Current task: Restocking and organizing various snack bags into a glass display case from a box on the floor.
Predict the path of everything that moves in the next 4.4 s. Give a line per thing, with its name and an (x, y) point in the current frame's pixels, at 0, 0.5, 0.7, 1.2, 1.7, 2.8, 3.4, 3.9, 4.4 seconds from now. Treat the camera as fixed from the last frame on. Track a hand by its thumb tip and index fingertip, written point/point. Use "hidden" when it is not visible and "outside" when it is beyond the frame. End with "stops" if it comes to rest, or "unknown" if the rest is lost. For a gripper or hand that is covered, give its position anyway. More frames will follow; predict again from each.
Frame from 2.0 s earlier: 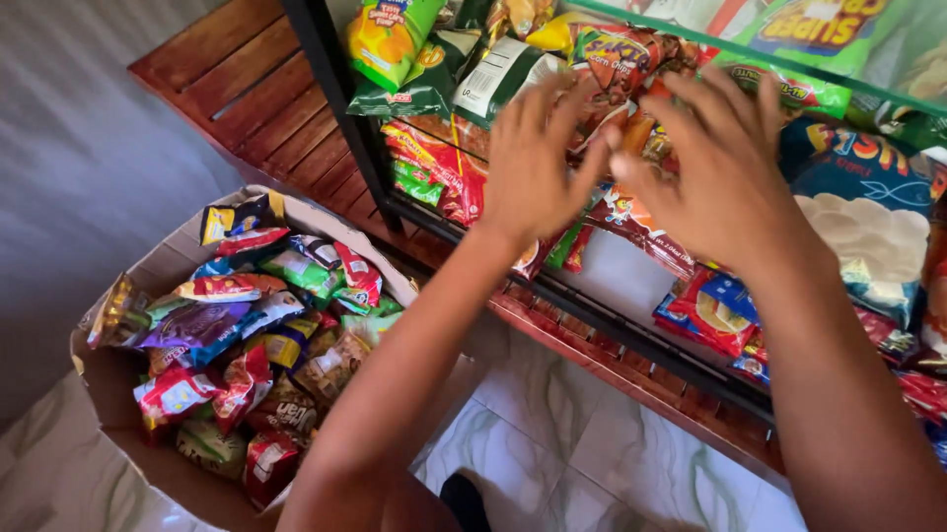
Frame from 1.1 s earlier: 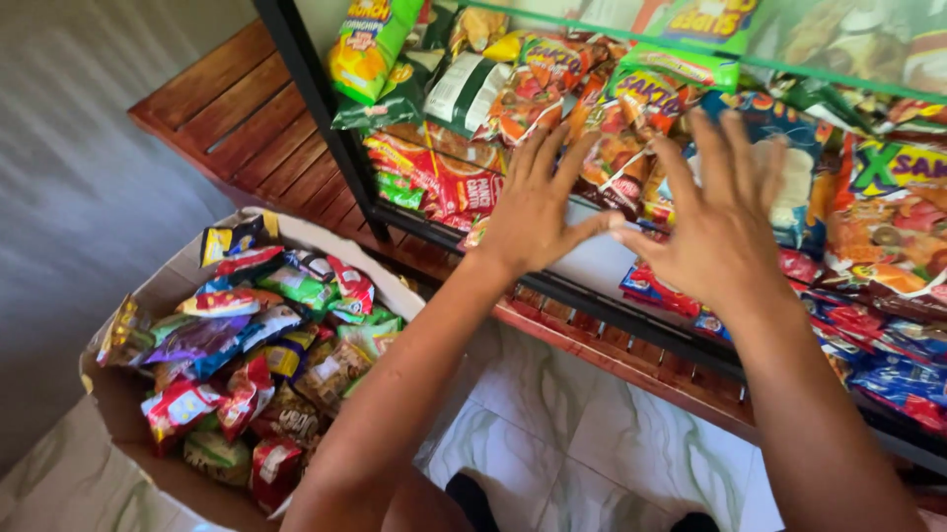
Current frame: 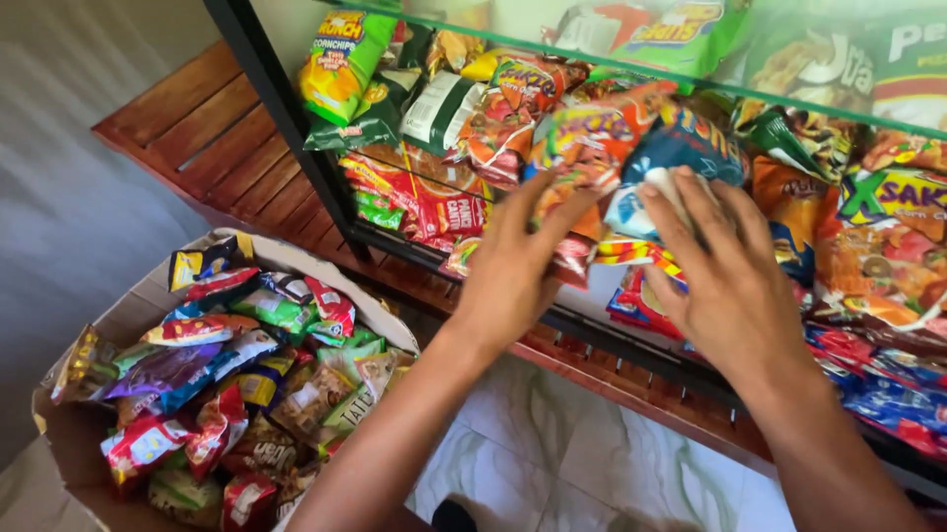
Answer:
orange Sakto corn chip bag: (584, 163) (452, 75) (408, 55) (403, 36) (398, 18) stops
blue and white fish cracker bag: (673, 177) (508, 94) (460, 58) (442, 28) (488, 3) stops
green Super Crunch corn chip bag: (673, 35) (673, 35) (673, 35) (673, 35) (606, 71) (652, 52) (556, 43) (588, 62) (588, 62)
red and white snack bag: (595, 30) (595, 30) (595, 30) (595, 30) (595, 30) (580, 23) (566, 23) (550, 22) (550, 22)
dark green Mang Juan chicharron bag: (806, 89) (806, 89) (806, 89) (806, 89) (806, 89) (806, 89) (806, 89) (806, 89) (664, 130)
left hand: (548, 268)/(586, 187) (459, 162)/(460, 81) (420, 110)/(412, 37) (453, 94)/(421, 20) (531, 174)/(523, 90) (615, 86)/(630, 37) (525, 104)/(515, 64) (533, 116)/(509, 46) (576, 129)/(568, 77)
right hand: (652, 266)/(648, 186) (539, 158)/(517, 76) (498, 104)/(476, 18) (476, 74)/(459, 9) (579, 170)/(566, 74) (641, 84)/(702, 5) (560, 90)/outside (546, 168)/(592, 67) (615, 193)/(617, 134)

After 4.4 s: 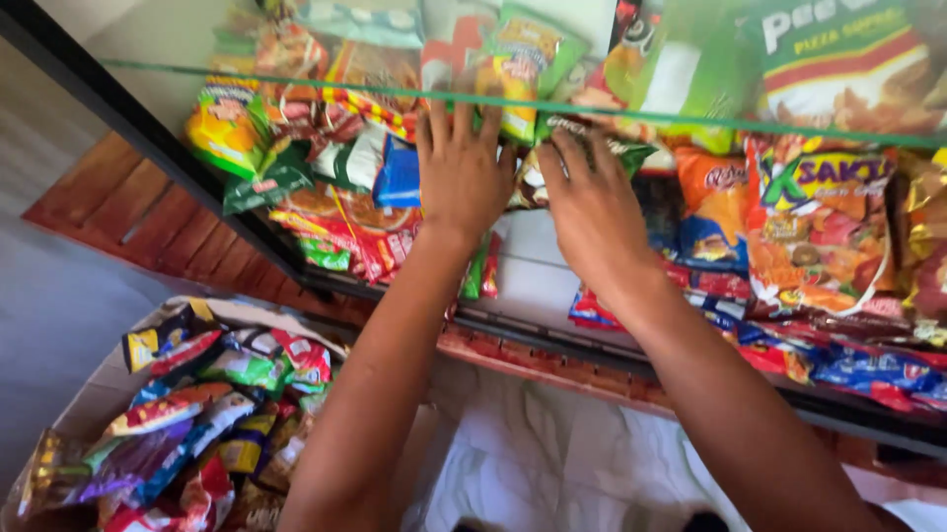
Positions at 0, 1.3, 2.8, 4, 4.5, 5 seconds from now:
dark green Mang Juan chicharron bag: (592, 155) hidden hidden hidden hidden (632, 2)
Pritong Bangus crackers bag: hidden hidden (314, 429) (350, 355) (645, 414) (695, 495)
left hand: (512, 151)/(492, 99) (398, 365)/(392, 343) (339, 445)/(288, 448) (360, 435)/(341, 415) (581, 505)/(515, 416) outside/(604, 483)
right hand: (562, 216)/(552, 156) (510, 424)/(505, 404) (341, 426)/(306, 399) (383, 334)/(394, 309) (725, 397)/(728, 306) (777, 423)/(757, 398)

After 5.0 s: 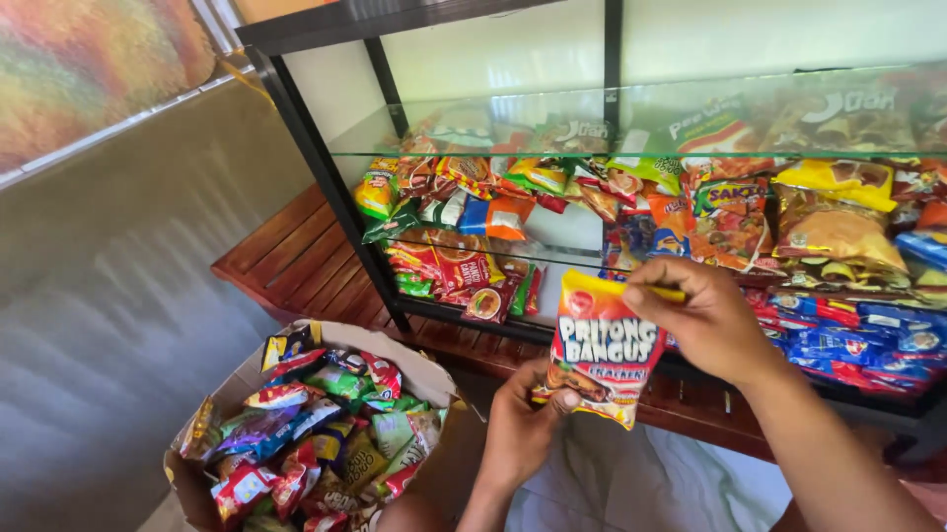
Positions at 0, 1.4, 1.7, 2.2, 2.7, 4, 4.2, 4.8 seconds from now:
Pritong Bangus crackers bag: (607, 349) (479, 311) (576, 253) (638, 216) (631, 213) hidden hidden hidden
red Oishi prawn crackers bag: hidden hidden hidden hidden hidden (414, 502) (414, 502) (391, 497)
left hand: (577, 389)/(568, 362) (469, 328)/(485, 307) (569, 317)/(560, 277) (623, 248)/(619, 223) (638, 255)/(641, 221) (388, 453)/(380, 446) (359, 491)/(346, 483) (381, 508)/(378, 491)
right hand: (627, 290)/(628, 290) (505, 390)/(516, 320) (594, 297)/(594, 276) (646, 275)/(673, 229) (659, 260)/(675, 232) (407, 434)/(401, 426) (380, 461)/(377, 448) (402, 480)/(398, 478)

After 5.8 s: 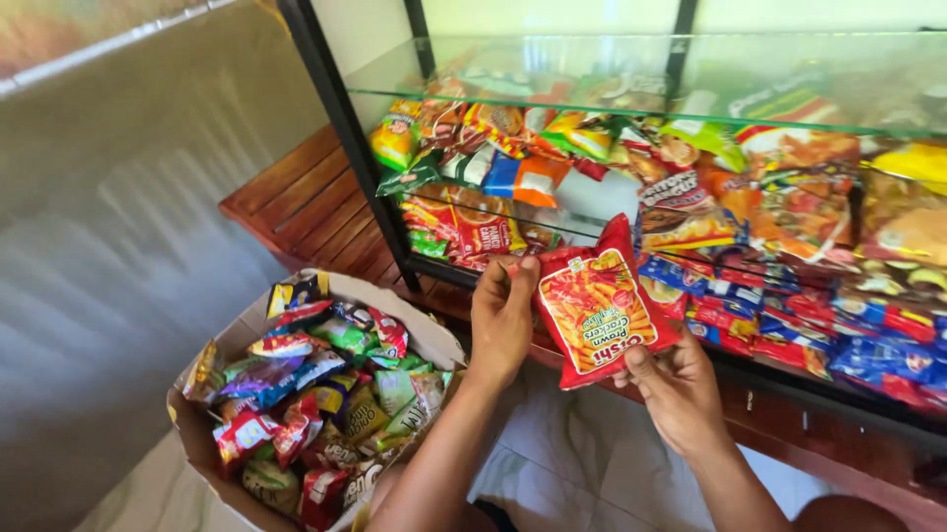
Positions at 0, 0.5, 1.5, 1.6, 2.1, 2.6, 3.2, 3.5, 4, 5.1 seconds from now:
red Oishi prawn crackers bag: (596, 310) (620, 306) (656, 308) (646, 322) (617, 283) (604, 308) (629, 313) (618, 323) (654, 300) (683, 199)
left hand: (529, 266)/(532, 275) (608, 255)/(592, 243) (600, 238)/(582, 229) (598, 236)/(567, 206) (592, 258)/(580, 203) (591, 260)/(588, 235) (592, 256)/(598, 192) (581, 282)/(619, 205) (632, 275)/(600, 217) (687, 244)/(663, 193)
right hand: (636, 351)/(637, 325) (641, 351)/(640, 321) (629, 395)/(630, 376) (630, 400)/(637, 386) (617, 360)/(632, 346) (631, 361)/(630, 334) (635, 395)/(640, 387) (673, 385)/(716, 330) (693, 341)/(685, 301) (691, 255)/(697, 214)

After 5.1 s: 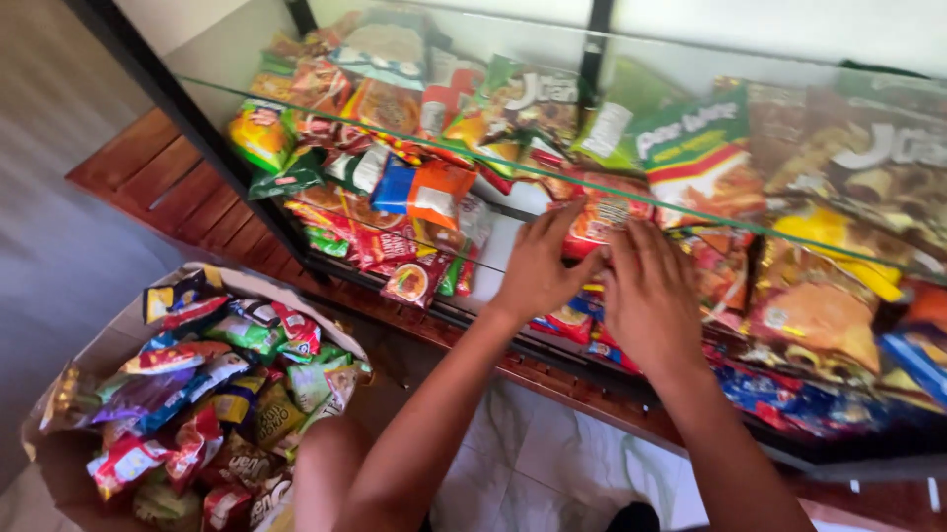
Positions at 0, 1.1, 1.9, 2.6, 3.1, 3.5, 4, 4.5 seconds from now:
red Oishi prawn crackers bag: (604, 214) hidden hidden hidden hidden (625, 205) stops
orange, yellow and red chip bag: (178, 356) (178, 356) (144, 354) (281, 343) (396, 334) (500, 314) (567, 313) (602, 287)
purple snack bag: (145, 396) (145, 396) (118, 386) (307, 400) hidden hidden hidden hidden
cardboard box of snacks: (200, 414) (186, 407) (227, 391) stops
left hand: (606, 258)/(583, 198) (298, 329)/(283, 317) (157, 382)/(94, 402) (298, 372)/(302, 384) (349, 320)/(359, 314) (442, 290)/(453, 277) (523, 274)/(533, 255) (575, 272)/(552, 206)
right hand: (610, 276)/(618, 231) (317, 369)/(311, 354) (169, 377)/(128, 343) (326, 402)/(314, 386) (413, 356)/(417, 326) (551, 368)/(557, 339) (603, 366)/(617, 337) (601, 376)/(601, 358)

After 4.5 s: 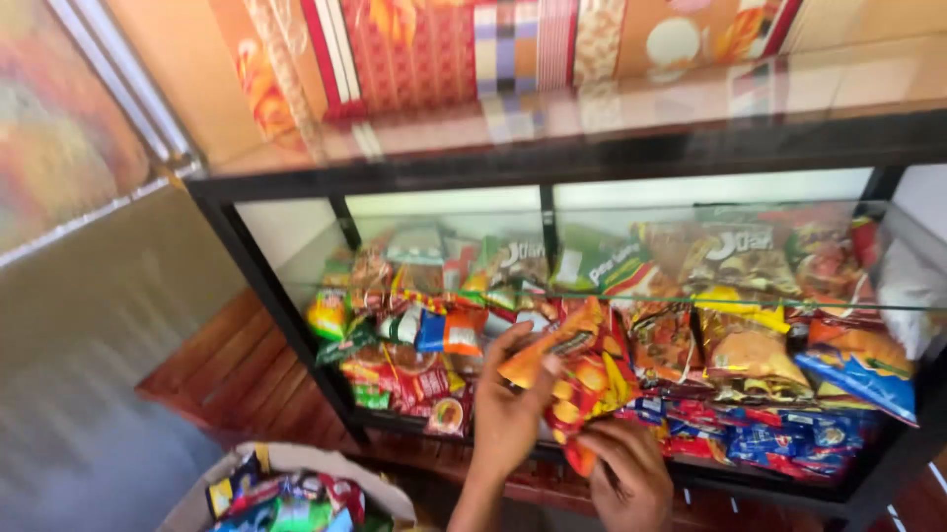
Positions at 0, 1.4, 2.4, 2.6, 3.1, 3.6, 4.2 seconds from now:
orange, yellow and red chip bag: (577, 377) (518, 291) (507, 423) (504, 366) (518, 324) (522, 335) (488, 367)
left hand: (550, 360)/(530, 323) (452, 264)/(452, 233) (489, 438)/(480, 418) (485, 371)/(482, 362) (510, 340)/(487, 313) (510, 345)/(485, 322) (367, 510)/(359, 498)
right hand: (592, 445)/(586, 427) (521, 363)/(512, 353) (514, 435)/(518, 389) (512, 410)/(511, 355) (524, 361)/(519, 325) (530, 366)/(530, 331) (398, 507)/(394, 497)

